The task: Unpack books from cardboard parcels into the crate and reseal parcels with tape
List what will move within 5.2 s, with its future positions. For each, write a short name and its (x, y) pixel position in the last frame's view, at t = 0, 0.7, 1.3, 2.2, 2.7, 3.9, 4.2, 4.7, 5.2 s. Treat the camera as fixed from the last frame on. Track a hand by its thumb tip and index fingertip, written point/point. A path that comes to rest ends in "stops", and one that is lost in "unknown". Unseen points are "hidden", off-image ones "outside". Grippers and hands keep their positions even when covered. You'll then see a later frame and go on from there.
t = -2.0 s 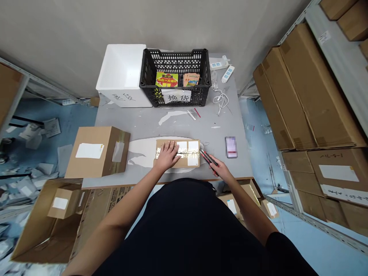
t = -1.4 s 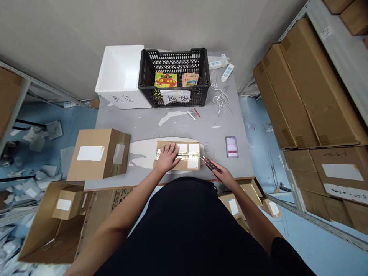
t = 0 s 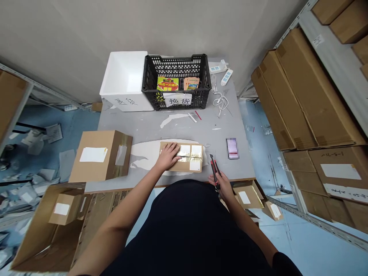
red and black utility knife: (215, 169) (200, 137) (204, 165) (212, 155) (213, 158) (217, 164) (217, 163) (219, 167) (217, 160)
left hand: (180, 157)/(180, 146) (168, 162)/(165, 158) (173, 140)/(170, 130) (179, 167)/(179, 152) (186, 170)/(187, 154) stops
right hand: (215, 173)/(215, 169) (200, 138)/(201, 138) (204, 165)/(205, 165) (212, 158)/(212, 154) (214, 163)/(213, 154) (216, 168)/(213, 158) (217, 169)/(214, 159) (221, 172)/(216, 163) (218, 165)/(215, 156)

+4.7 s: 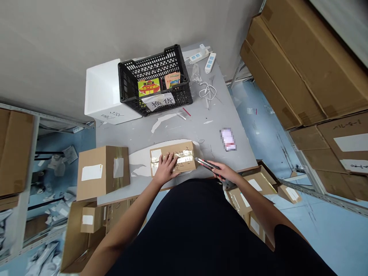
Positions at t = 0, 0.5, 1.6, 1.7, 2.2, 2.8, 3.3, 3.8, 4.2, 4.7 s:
red and black utility knife: (208, 165) (206, 157) (202, 165) (202, 165) (200, 174) (208, 148) (192, 159) stops
left hand: (179, 172)/(178, 157) (180, 173)/(177, 158) (179, 172)/(177, 158) (179, 172)/(177, 158) (179, 173)/(178, 158) (177, 175)/(173, 160) (167, 176)/(169, 167) (170, 174)/(170, 166) (171, 173)/(167, 162) (165, 182)/(168, 181)
right hand: (212, 170)/(208, 160) (208, 162)/(206, 153) (207, 171)/(204, 160) (207, 172)/(204, 161) (207, 178)/(204, 166) (210, 153)/(214, 147) (194, 154)/(193, 146) (178, 156)/(170, 148) (174, 149)/(170, 147) (170, 136)/(172, 132)

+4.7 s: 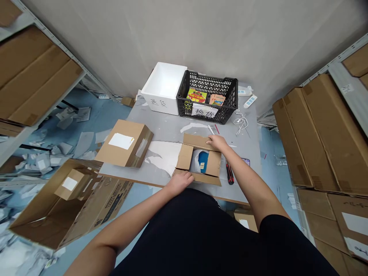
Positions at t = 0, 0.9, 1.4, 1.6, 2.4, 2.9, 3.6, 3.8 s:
blue illustrated children's book: (202, 160) (202, 160) (202, 160) (202, 160) (202, 160) (202, 160) (222, 162) (221, 162)
left hand: (188, 180)/(191, 181) (189, 170)/(194, 165) (189, 163)/(187, 162) (184, 158)/(187, 157) (182, 166)/(184, 151) (196, 163)/(202, 147) (215, 160)/(217, 160) (214, 161)/(215, 160)
right hand: (207, 143)/(208, 141) (206, 174)/(203, 170) (207, 169)/(206, 165) (207, 166)/(205, 159) (221, 167)/(223, 169) (218, 159)/(215, 149) (223, 156)/(217, 150) (223, 156)/(217, 150)

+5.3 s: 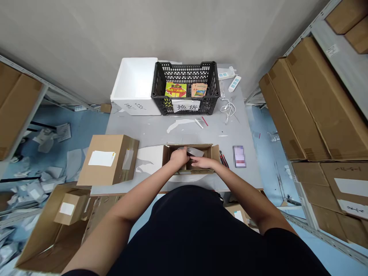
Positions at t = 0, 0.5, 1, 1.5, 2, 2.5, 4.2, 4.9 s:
blue illustrated children's book: (189, 159) (189, 167) (195, 182) (179, 207) hidden (163, 203) (161, 237) (160, 219)
left hand: (187, 157)/(186, 150) (186, 158)/(185, 150) (185, 155)/(186, 145) (164, 151)/(164, 138) (149, 167)/(141, 152) (173, 164)/(173, 149) (184, 174)/(187, 156) (168, 169)/(169, 153)
right hand: (190, 165)/(186, 157) (192, 156)/(190, 150) (194, 149)/(190, 150) (195, 161)/(196, 163) (205, 173)/(193, 157) (207, 162)/(203, 151) unknown

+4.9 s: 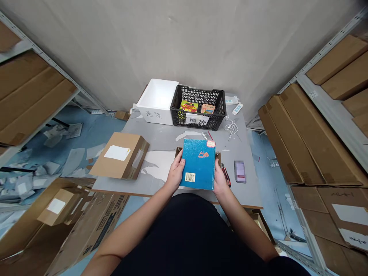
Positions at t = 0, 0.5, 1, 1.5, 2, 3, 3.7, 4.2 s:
blue illustrated children's book: (198, 164) (203, 167) (192, 171) (196, 163) (196, 156) (192, 116) (186, 92) (184, 101)
left hand: (185, 159)/(185, 150) (193, 163)/(187, 150) (187, 155)/(198, 156) (185, 154)/(187, 151) (187, 152)/(188, 149) (184, 115)/(184, 113) (182, 93)/(182, 92) (180, 101)/(181, 99)

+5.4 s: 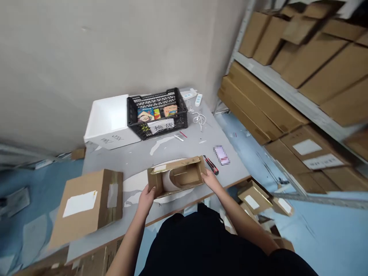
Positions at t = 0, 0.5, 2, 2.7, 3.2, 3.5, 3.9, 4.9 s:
small taped cardboard parcel: (177, 176) (193, 197) (280, 259) (280, 259) (280, 259) hidden hidden hidden
larger cardboard box with white label: (87, 205) (87, 205) (87, 205) (87, 205) (87, 205) (87, 205) (87, 205) (80, 211)
left hand: (156, 186)/(157, 183) (180, 204)/(181, 193) (304, 245)/(290, 233) (260, 238)/(253, 228) (193, 207)/(194, 200) (160, 205)/(165, 198) (123, 238)/(126, 230) (60, 249)/(66, 244)
right hand: (201, 174)/(198, 168) (229, 239)/(227, 229) outside outside (273, 248)/(265, 227) (212, 208)/(211, 194) (157, 210)/(157, 203) (81, 183)/(84, 176)

